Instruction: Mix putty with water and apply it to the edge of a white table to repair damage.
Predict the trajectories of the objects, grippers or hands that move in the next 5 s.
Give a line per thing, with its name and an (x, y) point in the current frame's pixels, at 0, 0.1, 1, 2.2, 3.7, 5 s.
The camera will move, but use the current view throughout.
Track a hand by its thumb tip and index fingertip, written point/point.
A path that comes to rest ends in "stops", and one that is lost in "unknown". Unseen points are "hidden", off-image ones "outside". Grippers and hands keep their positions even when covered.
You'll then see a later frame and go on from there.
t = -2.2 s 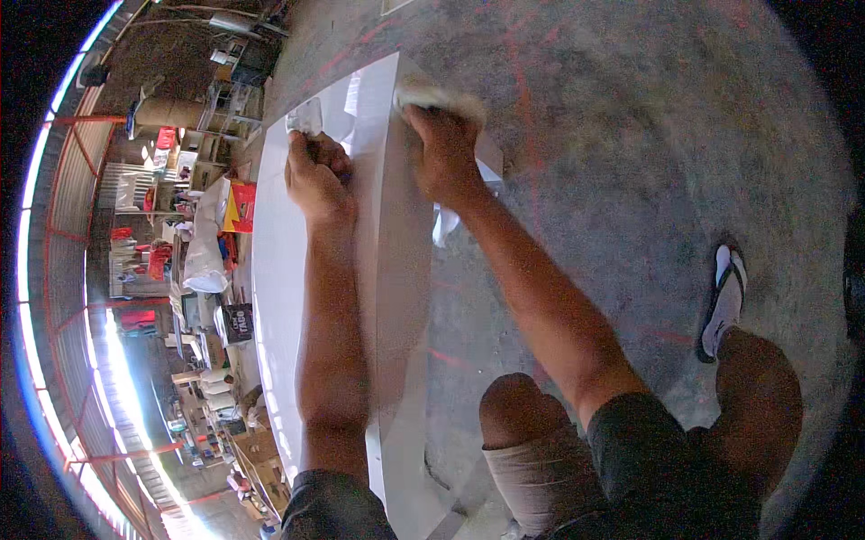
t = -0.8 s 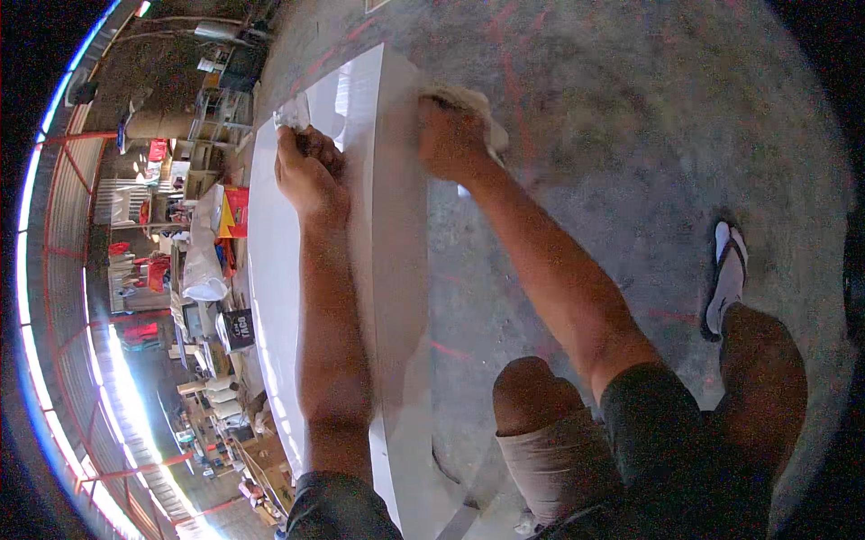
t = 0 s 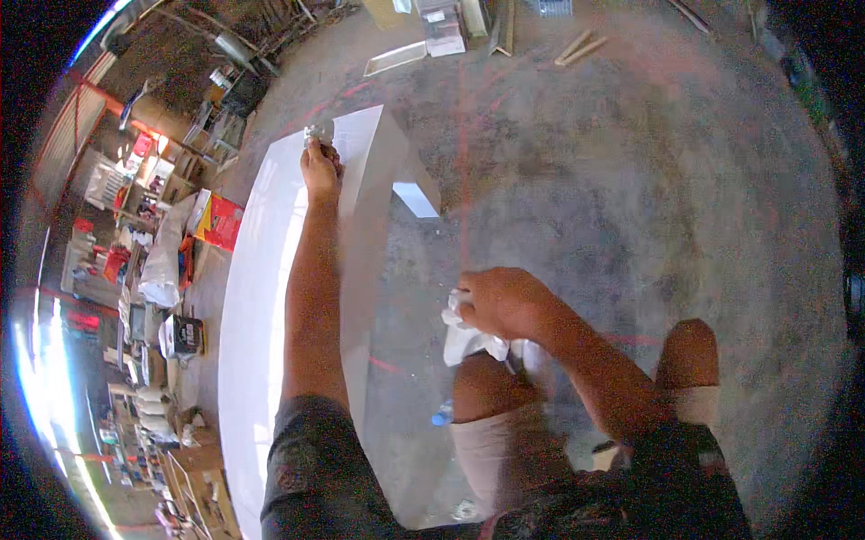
white cloth rag: (468, 335) (497, 340) (504, 465) outside stops
small metal putty scraper: (319, 134) (319, 135) hidden (449, 534) (354, 529) (354, 539)
right hand: (459, 312)/(468, 295) (496, 336)/(494, 312) (502, 458)/(489, 447) (449, 530)/(453, 524) (362, 535)/(347, 527) outside/(343, 535)

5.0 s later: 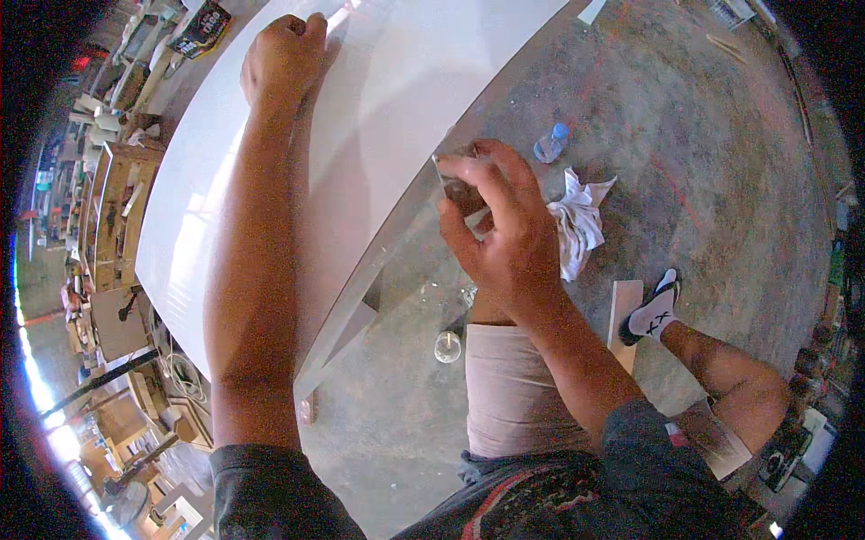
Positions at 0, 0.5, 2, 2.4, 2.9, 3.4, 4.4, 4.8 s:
small metal putty scraper: (459, 180) (445, 173) (417, 215) (510, 117) (504, 116) (484, 125) (463, 148) (515, 112)
right hand: (451, 199)/(447, 158) (435, 210)/(432, 167) (416, 246)/(415, 213) (504, 136)/(502, 100) (491, 132)/(497, 103) (481, 148)/(482, 118) (459, 181)/(459, 148) (501, 129)/(504, 98)

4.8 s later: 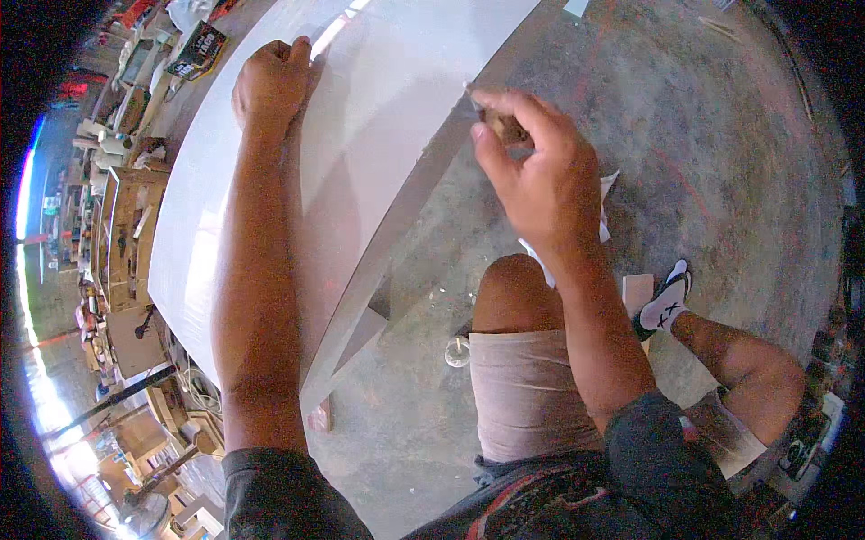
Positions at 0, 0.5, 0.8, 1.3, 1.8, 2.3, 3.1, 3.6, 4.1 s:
small metal putty scraper: (495, 115) (437, 164) (430, 190) (436, 155) (525, 79) (510, 86) (516, 92) (508, 93) (496, 101)
right hand: (483, 133)/(483, 102) (434, 200)/(434, 170) (435, 219)/(428, 185) (442, 179)/(446, 149) (511, 93)/(511, 68) (503, 96)/(503, 69) (510, 94)/(510, 68) (504, 106)/(505, 75) (490, 116)/(493, 87)

